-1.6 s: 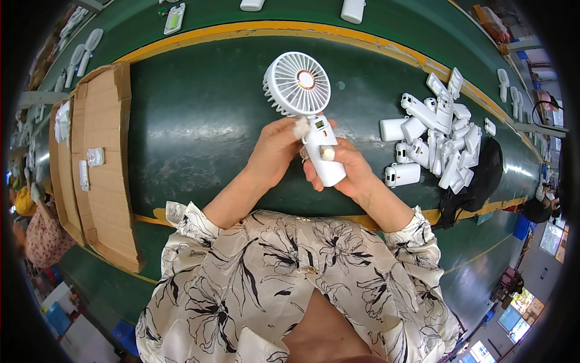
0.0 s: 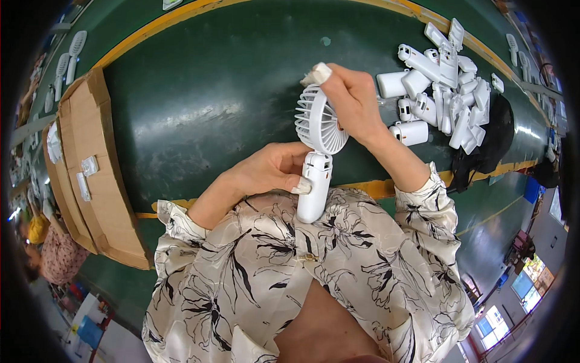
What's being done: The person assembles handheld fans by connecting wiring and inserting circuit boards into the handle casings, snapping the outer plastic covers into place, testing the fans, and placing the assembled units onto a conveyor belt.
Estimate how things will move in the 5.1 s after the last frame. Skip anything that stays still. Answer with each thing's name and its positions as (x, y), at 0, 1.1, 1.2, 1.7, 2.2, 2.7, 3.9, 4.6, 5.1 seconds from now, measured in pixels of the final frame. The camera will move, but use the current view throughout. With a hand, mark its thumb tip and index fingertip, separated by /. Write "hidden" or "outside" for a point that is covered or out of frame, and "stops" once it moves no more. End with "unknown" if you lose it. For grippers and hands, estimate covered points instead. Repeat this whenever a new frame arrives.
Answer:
white handheld fan with green battery: (319, 150) (270, 84) (268, 84) (252, 89) (243, 108) (225, 92) hidden hidden hidden
white plastic handle cover: (316, 187) (298, 118) (296, 115) (300, 105) (324, 85) (325, 83) (325, 83) (383, 72) (388, 64)
white handheld fan with green battery: (171, 3) (171, 3) (171, 3) (171, 3) (171, 3) (171, 3) outside outside (278, 36)
left hand: (311, 190)/(329, 156) (294, 120)/(292, 90) (290, 115)/(289, 88) (272, 107)/(281, 89) (261, 120)/(267, 108) (239, 102)/(249, 96) outside outside (300, 64)/(307, 61)
right hand: (318, 75)/(310, 87) (300, 113)/(317, 78) (296, 124)/(311, 84) (297, 126)/(312, 86) (327, 104)/(338, 75) (299, 112)/(299, 96) (267, 120)/(263, 111) (336, 72)/(341, 63) (340, 42)/(350, 30)

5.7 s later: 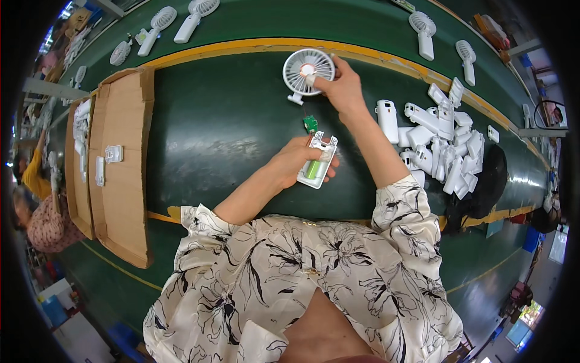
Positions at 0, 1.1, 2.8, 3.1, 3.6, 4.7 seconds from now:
white handheld fan with green battery: (313, 113) (324, 131) (323, 144) (319, 133) (316, 128) (320, 137)
left hand: (323, 151)/(329, 146) (321, 148)/(326, 138) (322, 150)/(329, 157) (309, 132)/(322, 137) (309, 130)/(320, 131) (309, 133)/(324, 139)
right hand: (311, 79)/(328, 57) (340, 116)/(340, 96) (328, 145)/(328, 138) (327, 157)/(327, 150) (326, 155)/(326, 150) (342, 148)/(335, 140)

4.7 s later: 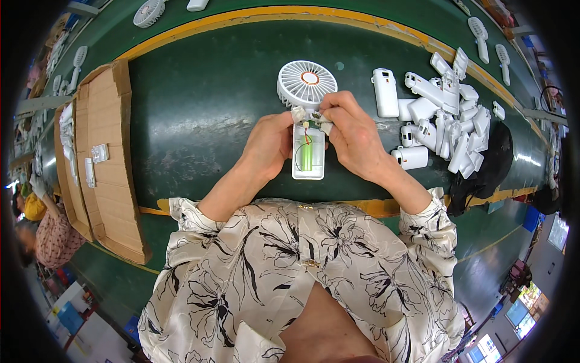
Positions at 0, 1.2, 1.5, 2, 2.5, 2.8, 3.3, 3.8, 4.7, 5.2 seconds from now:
left hand: (296, 110)/(314, 115) (306, 127)/(314, 125) (307, 132)/(315, 126) (311, 126)/(319, 124) (313, 127)/(319, 129) (316, 130)/(321, 128) (317, 146)/(324, 125) (316, 144)/(323, 129) (314, 130)/(321, 130) (313, 117)/(321, 115)
right hand: (335, 125)/(327, 117) (327, 145)/(324, 133) (327, 144)/(325, 133) (333, 139)/(325, 127) (332, 139)/(324, 127) (332, 140)/(325, 127) (336, 140)/(328, 126) (334, 142)/(328, 129) (331, 138)/(330, 132) (327, 142)/(341, 103)

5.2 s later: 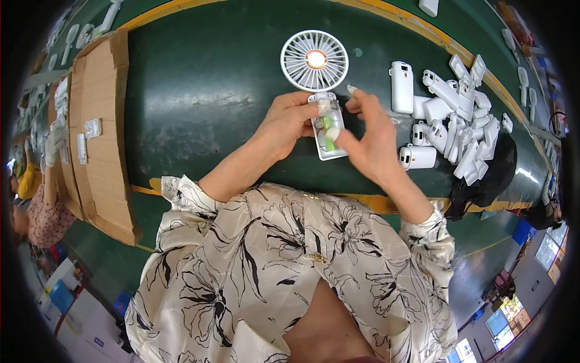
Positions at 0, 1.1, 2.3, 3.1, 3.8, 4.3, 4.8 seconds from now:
white plastic handle cover: (401, 87) (401, 87) (393, 79) (330, 132) (329, 134) (330, 129) (337, 137)
left hand: (323, 103)/(331, 102) (317, 100)/(324, 98) (316, 113)/(328, 112) (312, 92)/(332, 107) (326, 110)/(335, 112) (321, 101)/(331, 99) (332, 124)/(340, 101)
right hand: (336, 130)/(355, 91) (338, 125)/(353, 94) (396, 99)/(405, 76) (335, 149)/(345, 124) (329, 146)/(343, 125) (331, 142)/(343, 125) (325, 140)/(321, 126)

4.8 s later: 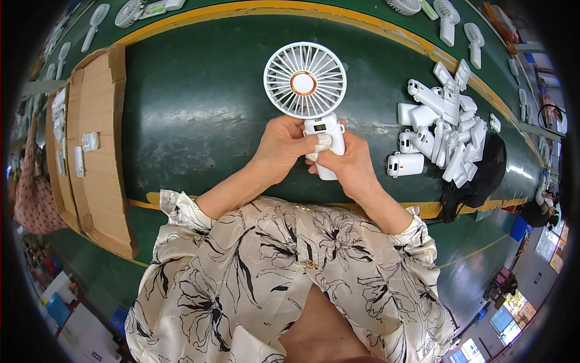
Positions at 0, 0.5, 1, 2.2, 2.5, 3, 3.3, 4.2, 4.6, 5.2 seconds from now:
white plastic handle cover: (326, 147) (342, 122) outside stops
white handheld fan with green battery: (313, 111) (325, 86) outside stops
white handheld fan with green battery: (412, 6) (412, 6) (412, 6) (332, 97) (337, 136) (344, 149) (359, 147) (398, 124) (360, 132) (348, 135)
white handheld fan with green battery: (138, 12) (138, 12) (138, 12) (176, 11) (177, 66) (178, 106) stops
left hand: (322, 136)/(329, 114) (319, 123)/(323, 100) (301, 113)/(307, 103) (175, 26)/(179, 23) (146, 96)/(155, 89) (265, 94)/(287, 77) (289, 97)/(313, 89) (319, 142)/(322, 128) (310, 125)/(317, 125) (324, 143)/(331, 135)
right hand: (316, 152)/(312, 139) (330, 134)/(326, 123) outside (347, 107)/(377, 74) (355, 145)/(380, 112) (359, 166)/(372, 138) (372, 165)/(390, 137) (437, 88)/(443, 73) (405, 81)/(393, 68) (369, 68)/(361, 82)

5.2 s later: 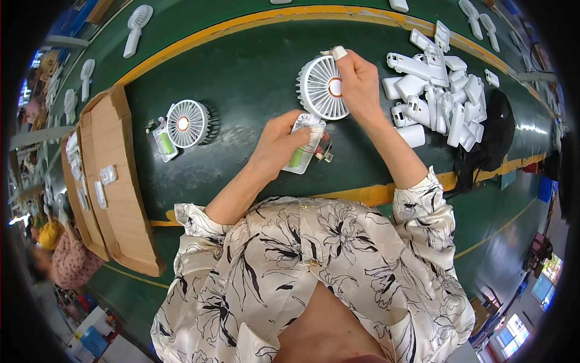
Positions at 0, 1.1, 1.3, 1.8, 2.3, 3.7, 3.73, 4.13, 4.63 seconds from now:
white handheld fan with green battery: (314, 113) (299, 111) (298, 108) (297, 104) (304, 115) (307, 116) (307, 116) (309, 119) (310, 120)
left hand: (314, 133)/(319, 125) (293, 117)/(308, 118) (291, 110)/(305, 111) (293, 109)/(304, 109) (296, 111)/(309, 114) (304, 119)/(312, 124) (306, 122)/(313, 125) (310, 130)/(317, 129) (307, 126)/(317, 127)
right hand: (338, 53)/(336, 68) (311, 125)/(310, 117) (314, 131)/(313, 127) (315, 137)/(313, 133) (331, 124)/(322, 117) (328, 141)/(323, 127) (327, 142)/(322, 127) (326, 146)/(322, 132) (327, 137)/(324, 131)

